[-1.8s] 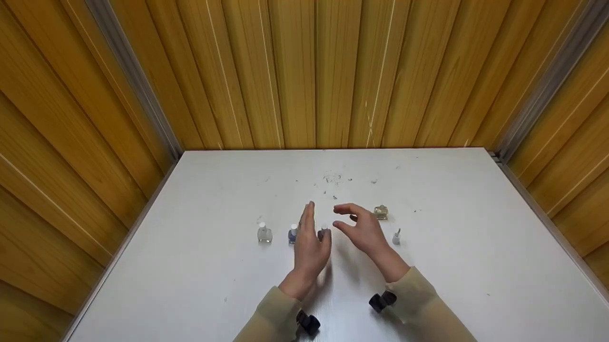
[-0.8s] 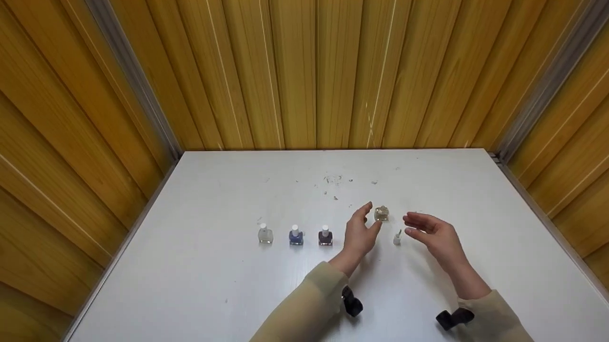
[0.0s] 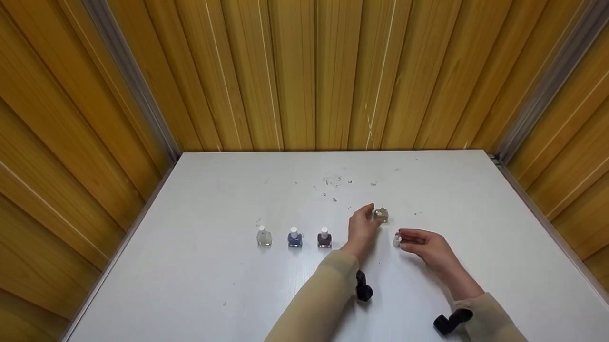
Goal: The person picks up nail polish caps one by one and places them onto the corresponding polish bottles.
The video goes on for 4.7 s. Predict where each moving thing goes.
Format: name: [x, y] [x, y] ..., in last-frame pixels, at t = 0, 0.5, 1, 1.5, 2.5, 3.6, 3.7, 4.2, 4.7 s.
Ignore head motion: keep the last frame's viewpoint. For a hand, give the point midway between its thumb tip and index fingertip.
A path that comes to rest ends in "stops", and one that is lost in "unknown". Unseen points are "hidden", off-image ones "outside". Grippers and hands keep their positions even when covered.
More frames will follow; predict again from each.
pale gold nail polish bottle: [381, 216] [381, 217] [377, 218] [377, 224] [363, 243] [363, 247] stops
white nail polish cap with brush: [397, 241] [396, 241] [396, 240] [397, 240] [381, 224] [380, 234] [379, 234] [374, 230] [370, 233]
left hand: [383, 216] [385, 219] [380, 219] [380, 226] [368, 244] stops
right hand: [405, 241] [403, 242] [401, 241] [401, 241] [382, 228] [383, 238] [381, 238] [375, 234] [372, 237]

